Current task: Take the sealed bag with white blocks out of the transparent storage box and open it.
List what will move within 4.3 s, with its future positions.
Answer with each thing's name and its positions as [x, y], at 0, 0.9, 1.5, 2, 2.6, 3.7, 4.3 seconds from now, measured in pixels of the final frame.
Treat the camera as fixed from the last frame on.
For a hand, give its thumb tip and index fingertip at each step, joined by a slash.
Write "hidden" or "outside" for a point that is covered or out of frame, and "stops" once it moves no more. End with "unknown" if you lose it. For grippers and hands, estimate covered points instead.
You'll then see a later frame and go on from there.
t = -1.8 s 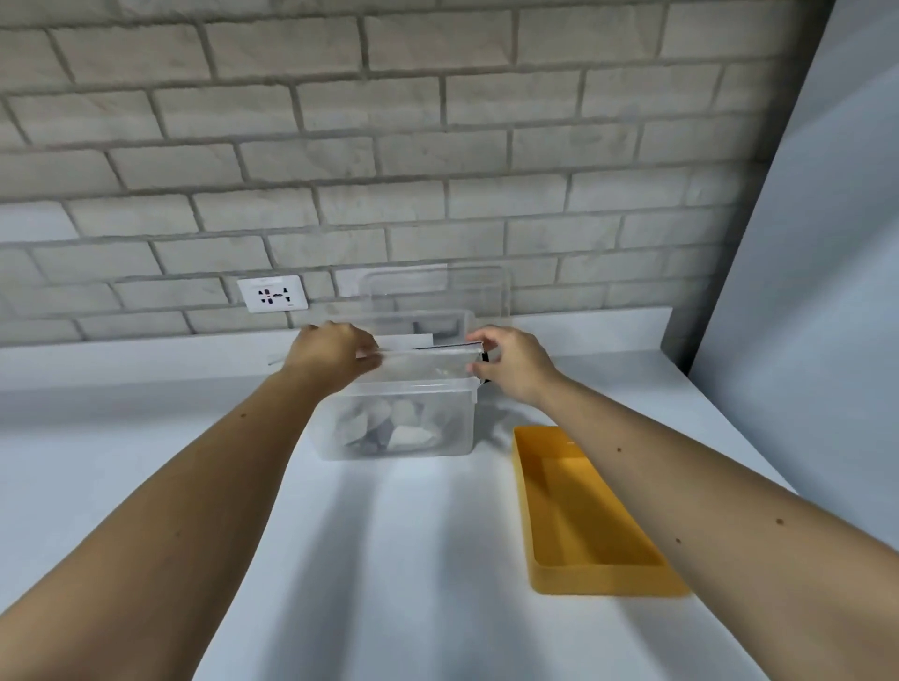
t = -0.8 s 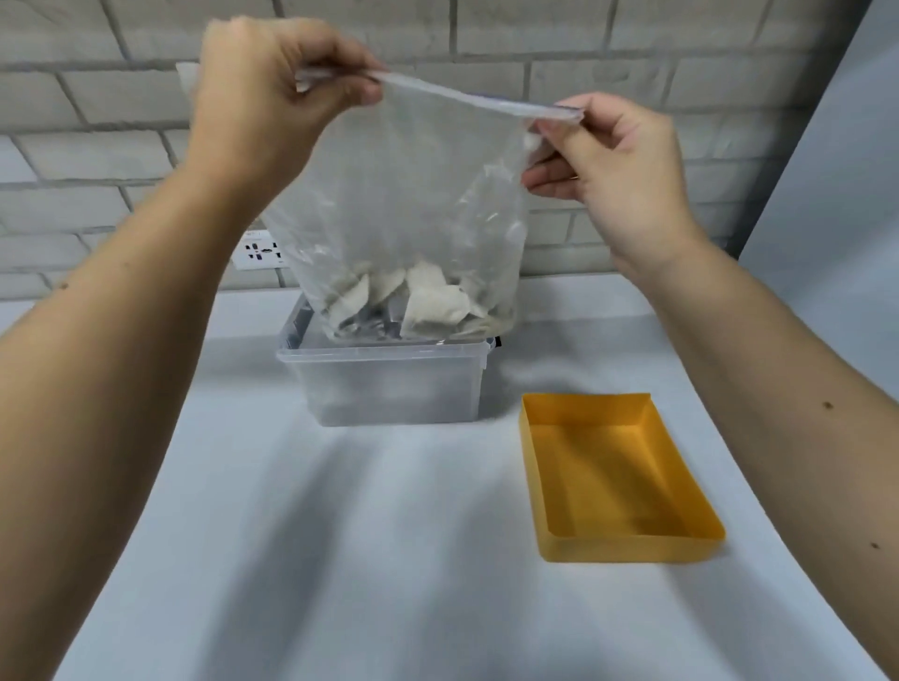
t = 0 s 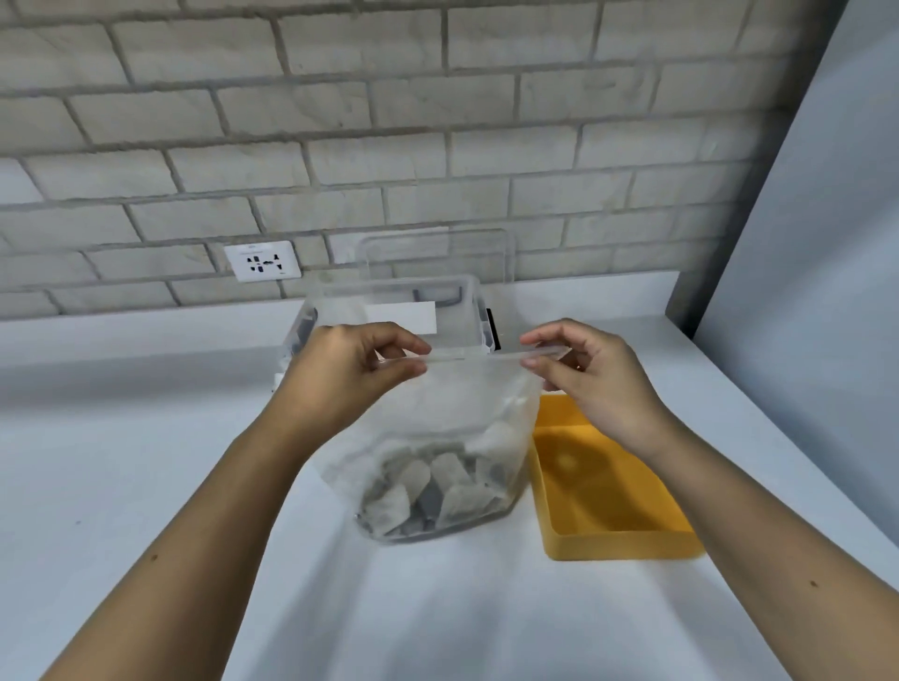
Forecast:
clear zip bag: [435, 449] [438, 477] [440, 483] [444, 485] [445, 486] [451, 484] [454, 489]
left hand: [424, 365]/[426, 355] [463, 392]/[470, 401] [514, 390]/[512, 385] [511, 396]/[513, 398] [505, 389]/[506, 391] [499, 373]/[504, 380] [496, 374]/[503, 388]
right hand: [526, 361]/[522, 346] [529, 369]/[571, 368] [517, 381]/[503, 394] [530, 379]/[526, 389] [521, 380]/[517, 382] [521, 365]/[514, 389] [509, 379]/[502, 403]

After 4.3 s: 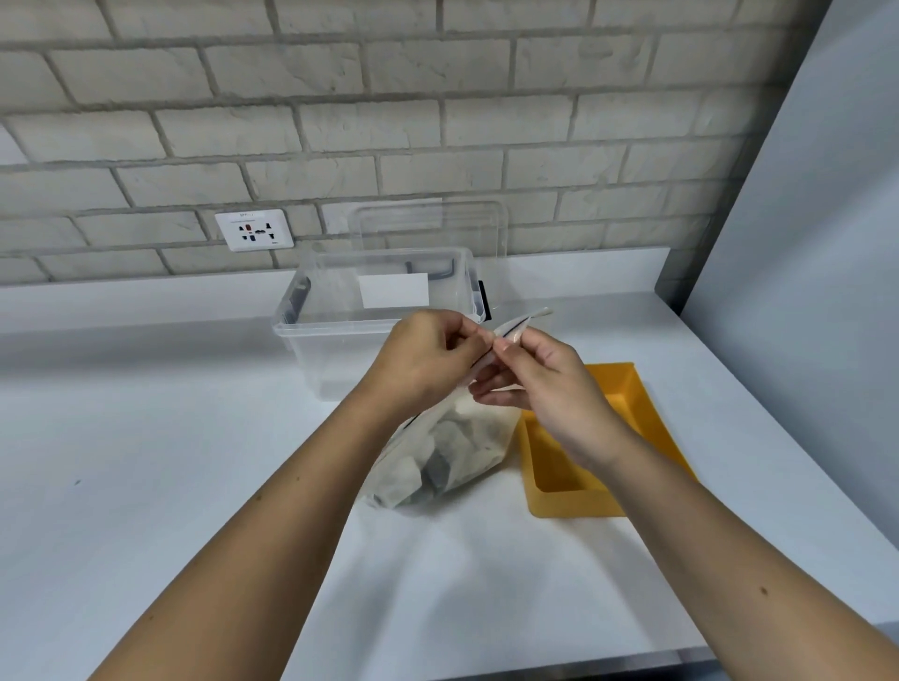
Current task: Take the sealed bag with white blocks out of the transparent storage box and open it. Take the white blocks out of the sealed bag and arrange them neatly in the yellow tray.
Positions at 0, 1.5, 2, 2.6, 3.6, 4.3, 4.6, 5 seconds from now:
clear zip bag: [442, 442] [396, 428] [383, 465] [407, 487] [417, 488] [401, 477] [414, 479] [415, 495]
left hand: [484, 336]/[491, 350] [384, 297]/[389, 313] [424, 373]/[410, 377] [344, 406]/[362, 445] [390, 413]/[410, 429] [388, 429]/[392, 422] [393, 482]/[387, 408] [402, 464]/[406, 430]
right hand: [497, 341]/[490, 365] [470, 417]/[475, 420] [478, 336]/[482, 347] [474, 385]/[474, 411] [451, 413]/[439, 433] [432, 434]/[426, 417] [447, 458]/[440, 404] [435, 448]/[438, 436]

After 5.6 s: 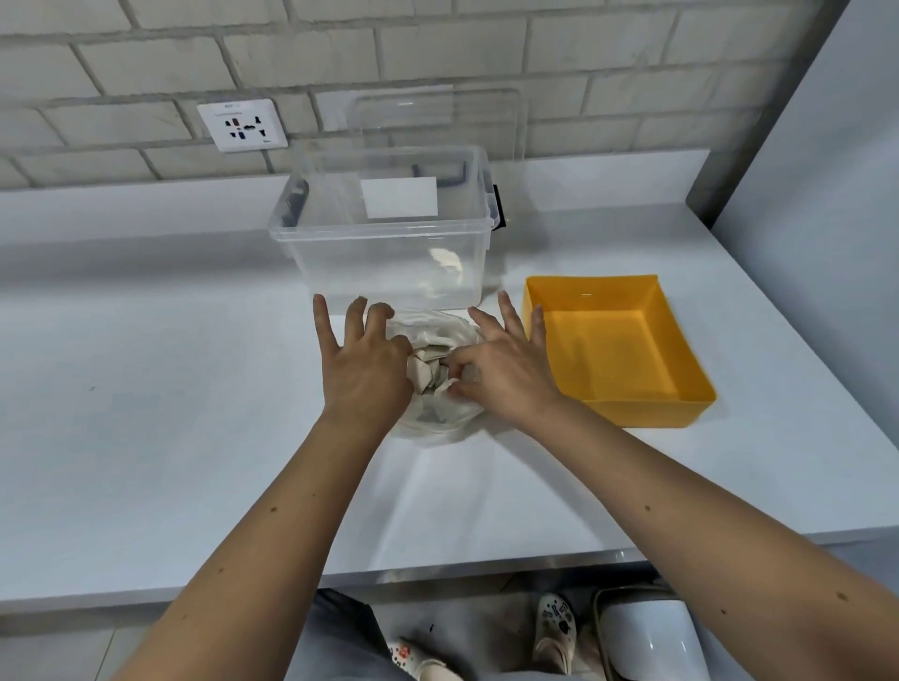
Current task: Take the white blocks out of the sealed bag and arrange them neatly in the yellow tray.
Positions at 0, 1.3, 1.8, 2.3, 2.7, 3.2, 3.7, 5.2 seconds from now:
white sachet: hidden hidden hidden hidden hidden hidden [440, 327] [546, 313]
bunch of white sachets: hidden [403, 320] [398, 324] [424, 324] [406, 324] [393, 315] [415, 319] [453, 282]
left hand: [387, 386]/[390, 366] [391, 319]/[399, 311] [386, 322]/[393, 312] [393, 309]/[411, 322] [395, 318]/[394, 313] [386, 313]/[387, 309] [413, 305]/[425, 320] [450, 281]/[450, 280]
right hand: [445, 381]/[447, 372] [451, 376]/[433, 371] [424, 373]/[429, 364] [450, 334]/[446, 347] [450, 328]/[444, 353] [444, 357]/[440, 364] [451, 315]/[457, 321] [560, 308]/[554, 297]

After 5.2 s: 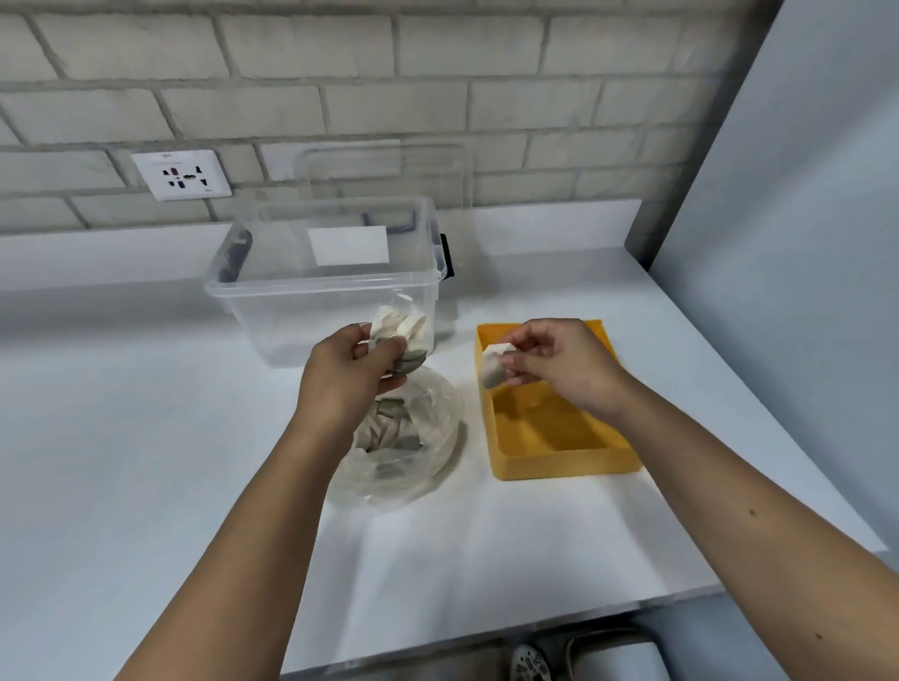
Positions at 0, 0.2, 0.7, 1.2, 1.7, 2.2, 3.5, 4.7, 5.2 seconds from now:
white sachet: [494, 365] [540, 348] [493, 349] [491, 352] [495, 356] hidden hidden [500, 344] [500, 344]
white sachet: hidden hidden hidden hidden hidden [486, 341] [474, 354] [526, 343] [497, 366]
white sachet: hidden hidden hidden hidden hidden hidden hidden [435, 337] [450, 351]
bunch of white sachets: [399, 338] [446, 326] [459, 338] [457, 345] [464, 353] [464, 345] [462, 349] [443, 347] [457, 363]
left hand: [395, 338]/[396, 336] [443, 326]/[443, 322] [458, 335]/[455, 332] [458, 342]/[453, 339] [462, 347]/[460, 345] [469, 339]/[476, 345] [462, 345]/[471, 356] [428, 338]/[440, 339] [441, 354]/[442, 355]
right hand: [508, 360]/[502, 349] [546, 338]/[545, 331] [497, 345]/[503, 340] [493, 337]/[502, 345] [497, 360]/[505, 354] [494, 335]/[496, 334] [471, 350]/[481, 353] [528, 343]/[532, 343] [496, 365]/[507, 365]

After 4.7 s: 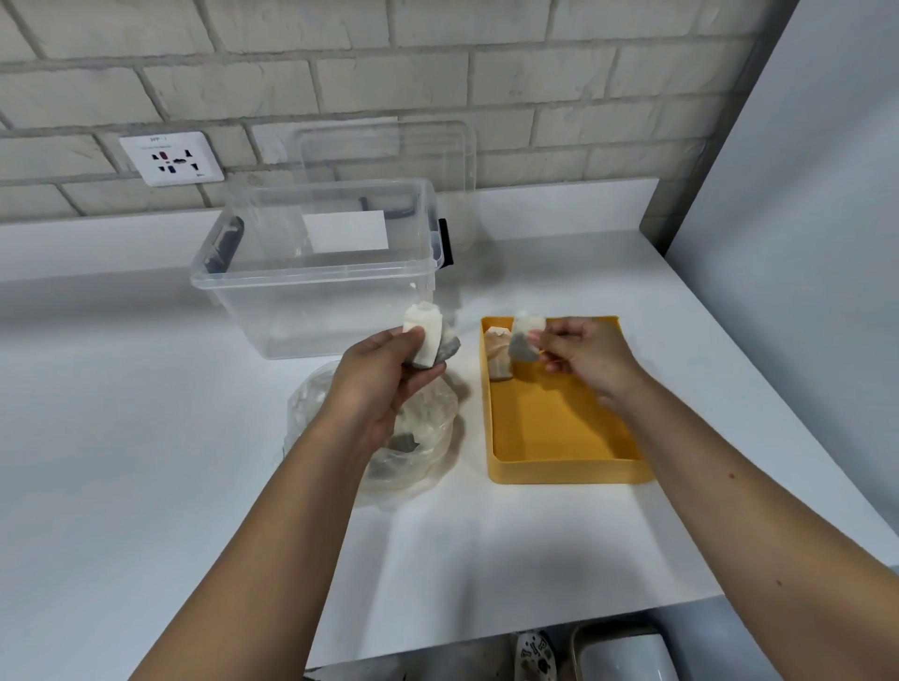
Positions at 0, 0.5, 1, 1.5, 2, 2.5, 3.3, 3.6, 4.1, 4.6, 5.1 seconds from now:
white sachet: [527, 337] [498, 359] [497, 356] stops
white sachet: [423, 334] [439, 350] [458, 356] [492, 311] [501, 373] [498, 365] stops
bunch of white sachets: [437, 343] [451, 359] [456, 360] hidden hidden hidden hidden hidden hidden hidden hidden
white sachet: hidden hidden hidden [449, 335] [446, 343] [467, 344] [504, 381] [497, 391] stops
left hand: [421, 333]/[433, 333] [434, 350]/[436, 350] [451, 348]/[456, 352] [452, 361]/[453, 349] [438, 357]/[444, 354] [450, 350]/[452, 350] [400, 349]/[407, 345] [362, 370]/[368, 360] [336, 419]/[348, 402] [357, 414]/[342, 418] [345, 370]/[338, 376]
right hand: [529, 336]/[534, 336] [497, 358]/[508, 358] [465, 343]/[478, 345] [510, 304]/[513, 308] [505, 359]/[511, 357] [488, 317]/[485, 323] [498, 367]/[512, 366] [451, 351]/[461, 339] [395, 409]/[386, 389] [391, 414]/[382, 387] [402, 400]/[407, 410]

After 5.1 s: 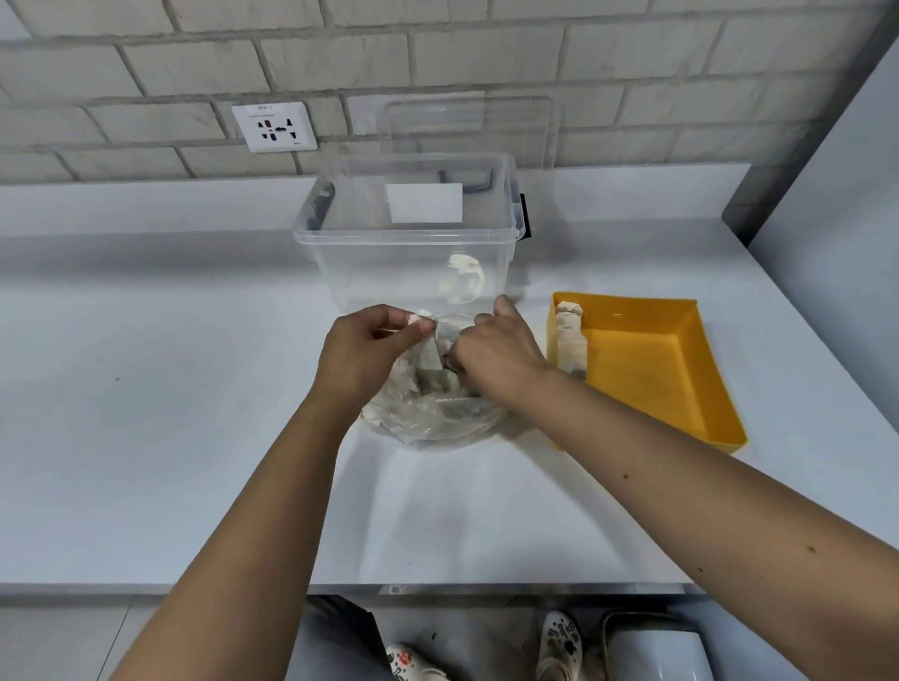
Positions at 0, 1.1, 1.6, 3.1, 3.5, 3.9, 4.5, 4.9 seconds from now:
bunch of white sachets: [427, 347] [420, 320] [405, 327] [411, 313] [468, 293] [532, 321] [523, 310] [495, 308]
white sachet: hidden hidden hidden [459, 361] [547, 311] [566, 322] [579, 289] [583, 368]
left hand: [432, 323]/[423, 329] [423, 322]/[414, 310] [401, 327]/[400, 317] [411, 326]/[400, 299] [469, 307]/[460, 281] [532, 326]/[528, 308] [530, 319]/[525, 307] [500, 318]/[494, 306]
right hand: [475, 361]/[479, 371] [455, 313]/[452, 337] [438, 363]/[442, 365] [467, 357]/[480, 357] [562, 306]/[570, 300] [574, 305]/[569, 298] [604, 275]/[603, 276] [592, 354]/[597, 354]

